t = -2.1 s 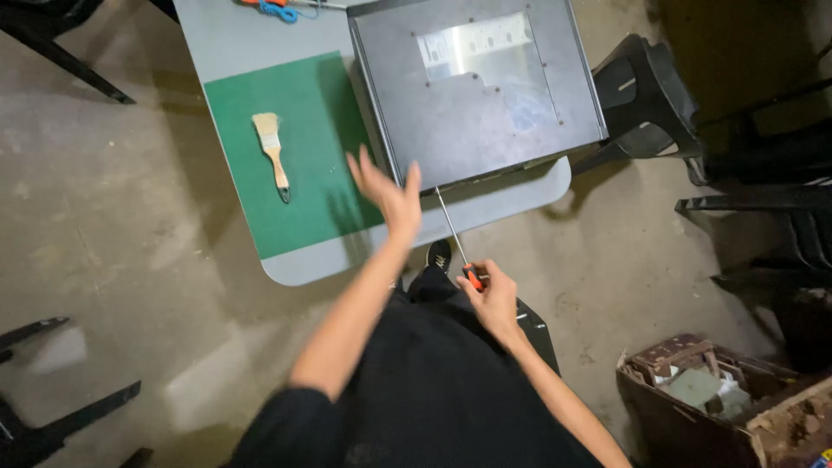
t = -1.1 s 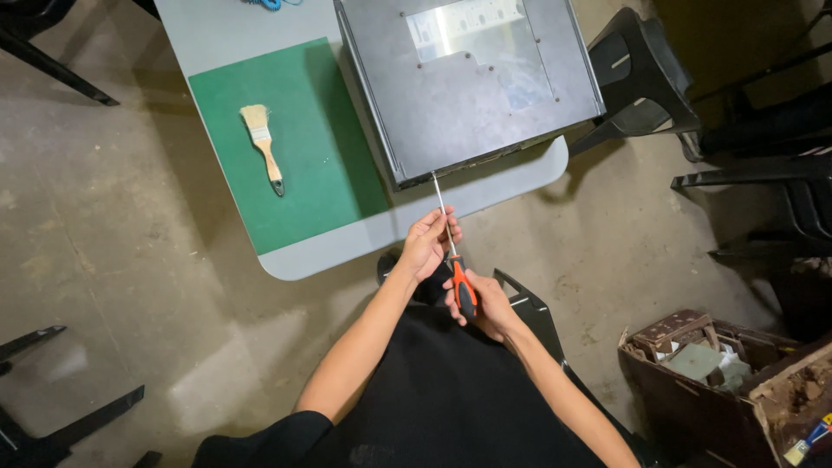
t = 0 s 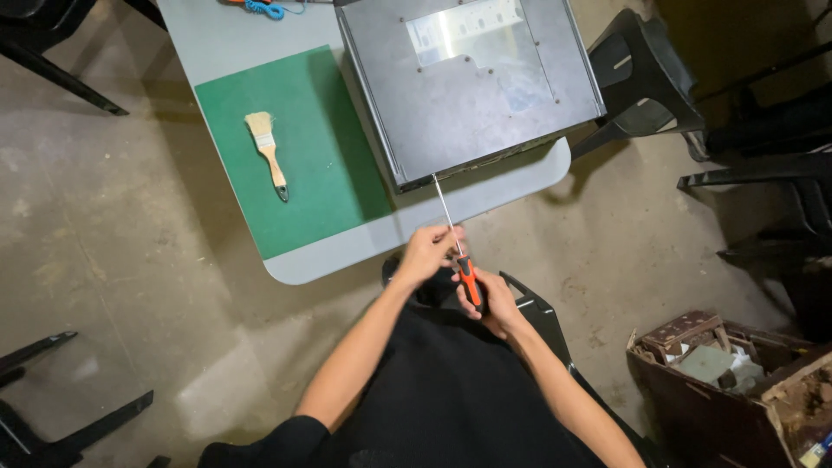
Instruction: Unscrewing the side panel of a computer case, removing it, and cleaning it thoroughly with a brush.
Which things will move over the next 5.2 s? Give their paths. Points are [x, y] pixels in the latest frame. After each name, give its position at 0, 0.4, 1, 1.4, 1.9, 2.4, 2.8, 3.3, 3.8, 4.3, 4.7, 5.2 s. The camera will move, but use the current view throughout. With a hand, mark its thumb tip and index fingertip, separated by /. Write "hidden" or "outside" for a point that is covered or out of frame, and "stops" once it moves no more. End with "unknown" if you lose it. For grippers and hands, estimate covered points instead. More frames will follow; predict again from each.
screwdriver with orange and black handle: [460, 257] [463, 256] [463, 259] [457, 263] [458, 259] [462, 261] [463, 258] [469, 255] [473, 252] [476, 251] [478, 252] [487, 246]
left hand: [460, 233]/[464, 233] [438, 136]/[429, 98] [439, 137]/[429, 99] [439, 136]/[429, 100] [438, 137]/[429, 101] [438, 138]/[428, 103] [437, 199]/[449, 193] [448, 195]/[443, 193] [453, 192]/[450, 190] [447, 183]/[451, 174] [431, 173]/[438, 170] [446, 175]/[437, 179]
right hand: [474, 266]/[452, 277] [470, 270]/[460, 279] [457, 275]/[465, 267] [464, 261]/[446, 273] [442, 262]/[459, 279] [449, 270]/[465, 250] [442, 265]/[456, 251] [469, 285]/[475, 271] [474, 275]/[483, 268] [474, 278]/[491, 266] [490, 267]/[479, 266] [493, 272]/[503, 257]

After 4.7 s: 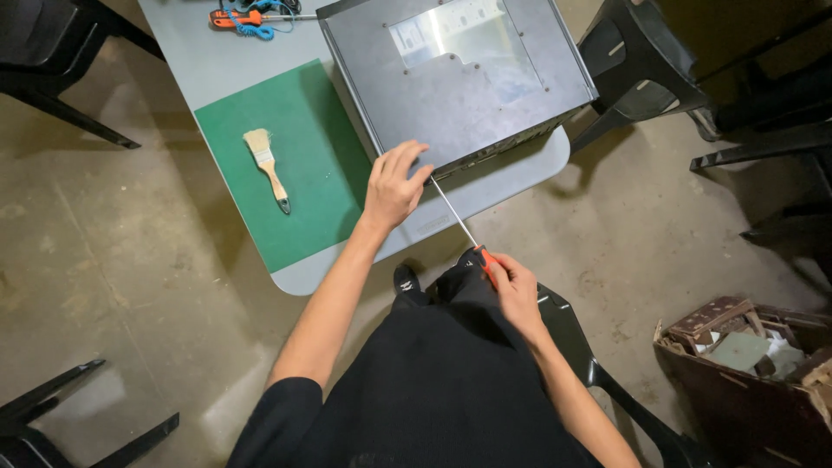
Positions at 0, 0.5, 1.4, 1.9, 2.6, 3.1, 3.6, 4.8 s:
screwdriver with orange and black handle: [477, 247] [485, 240] [535, 211] [542, 190] [575, 146] [562, 94] [566, 87] [552, 82]
left hand: [422, 172]/[428, 168] [437, 172]/[429, 177] [437, 166]/[429, 182] [442, 165]/[436, 177] [442, 164]/[432, 175] [435, 168]/[434, 177] [429, 175]/[427, 179] [427, 181]/[430, 181]
right hand: [490, 261]/[480, 261] [494, 266]/[503, 250] [549, 233]/[554, 219] [556, 212]/[563, 197] [589, 170]/[598, 152] [573, 120]/[587, 100] [582, 109]/[593, 87] [569, 104]/[578, 82]

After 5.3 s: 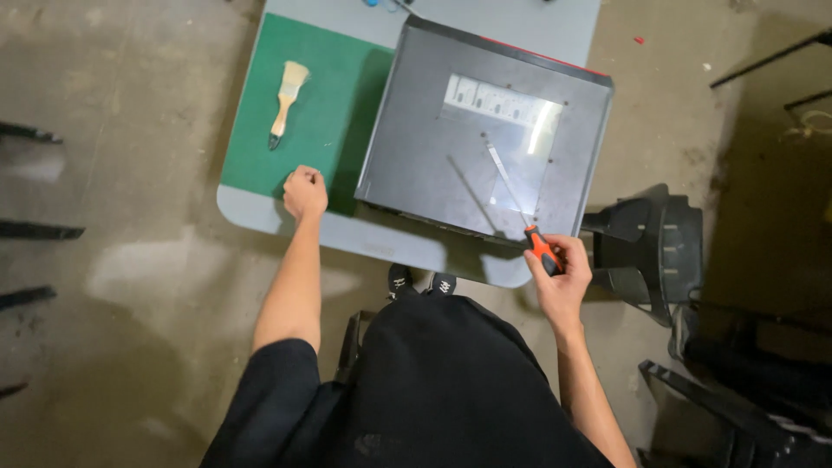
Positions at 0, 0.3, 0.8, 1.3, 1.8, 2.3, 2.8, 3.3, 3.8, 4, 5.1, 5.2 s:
screwdriver with orange and black handle: [526, 222] [508, 218] [462, 156] [437, 170] [431, 180] [435, 174] [435, 170] [435, 175] [429, 179] [427, 179] [432, 170] [431, 169]
left hand: [314, 176]/[314, 177] [327, 167]/[323, 170] [438, 131]/[447, 142] [426, 151]/[428, 157] [419, 167]/[426, 176] [422, 163]/[435, 173] [423, 160]/[435, 170] [424, 162]/[435, 174] [415, 164]/[423, 170] [415, 162]/[422, 168] [417, 159]/[432, 167] [416, 158]/[433, 165]
right hand: [525, 250]/[543, 238] [513, 242]/[526, 228] [474, 184]/[483, 164] outside outside outside outside [617, 2]/outside [649, 55]/[656, 30] [624, 77]/[627, 59] outside outside

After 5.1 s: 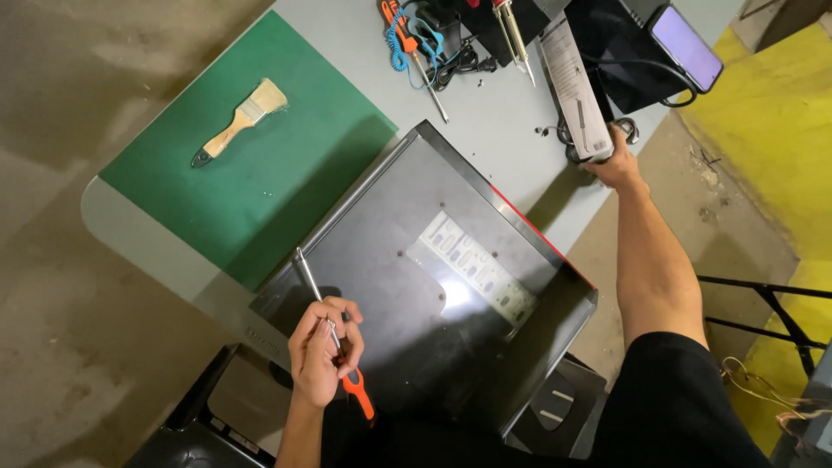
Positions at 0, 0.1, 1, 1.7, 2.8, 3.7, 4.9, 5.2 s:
screwdriver with orange and black handle: [338, 344] [338, 343] [342, 341] [335, 354] [284, 415] outside [240, 193] [247, 194]
left hand: [326, 322]/[342, 339] [326, 320]/[344, 336] [330, 318]/[347, 335] [332, 319]/[338, 330] [283, 179]/[284, 170] outside/[289, 452] [254, 208]/[231, 183] [265, 245]/[257, 224]
right hand: [586, 166]/[611, 124] [587, 166]/[609, 125] [601, 176]/[634, 132] [480, 387]/[491, 371] [269, 445]/[289, 415] outside outside [478, 439]/[514, 434]

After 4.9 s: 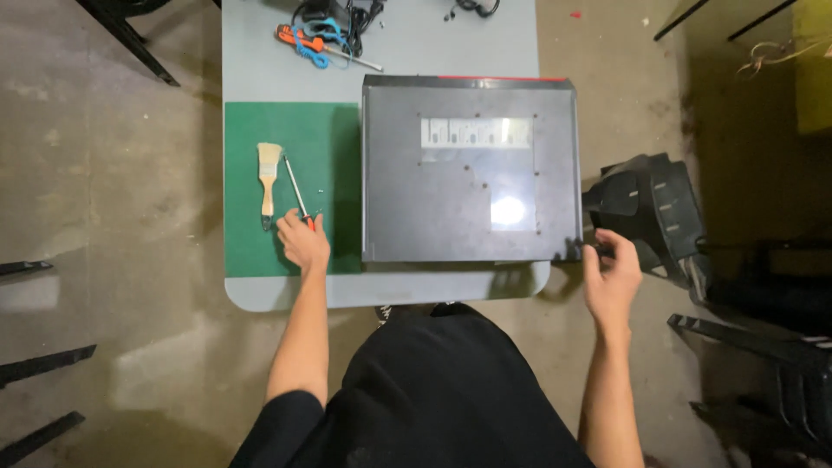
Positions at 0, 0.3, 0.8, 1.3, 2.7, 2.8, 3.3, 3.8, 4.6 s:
screwdriver with orange and black handle: [306, 216] [324, 224] stops
dark gray side panel with window: [469, 173] [469, 173] [474, 170] [474, 170] [475, 173] [474, 176] [473, 191] [478, 210] [516, 235]
left hand: [320, 218]/[296, 214] [344, 214]/[330, 206] [431, 265]/[395, 199] [430, 258]/[391, 203] [378, 215]/[374, 209] [379, 220]/[373, 214] [389, 228]/[363, 225] [389, 254]/[378, 244] [378, 211]/[351, 216]
right hand: [590, 246]/[601, 233] [556, 215]/[582, 201] [553, 262]/[559, 215] [560, 258]/[567, 221] [578, 227]/[576, 214] [576, 231]/[575, 216] [576, 229]/[576, 243] [585, 253]/[582, 266] [625, 258]/[659, 260]

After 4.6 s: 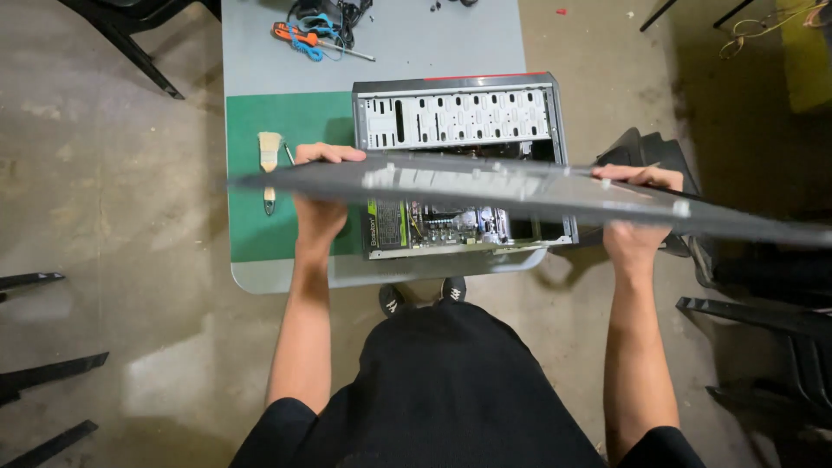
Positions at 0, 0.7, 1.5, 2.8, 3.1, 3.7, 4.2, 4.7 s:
dark gray side panel with window: [501, 190] [325, 145] [143, 408] [235, 279] [279, 217] [358, 217] [430, 204] [422, 167]
wooden paintbrush: [269, 162] [269, 162] [269, 162] [287, 190] [170, 250] [250, 170] [432, 103] [437, 227]
left hand: [363, 159]/[339, 165] [223, 232]/[202, 214] outside [167, 394]/[152, 374] [203, 305]/[194, 284] [265, 265]/[267, 237] [335, 242]/[332, 215] [336, 223]/[334, 203]
right hand: [597, 186]/[631, 187] [481, 135]/[501, 90] [290, 186]/[279, 183] [289, 182]/[286, 168] [192, 254]/[191, 233] [295, 183]/[300, 169] [428, 84]/[442, 90] [473, 256]/[459, 240]

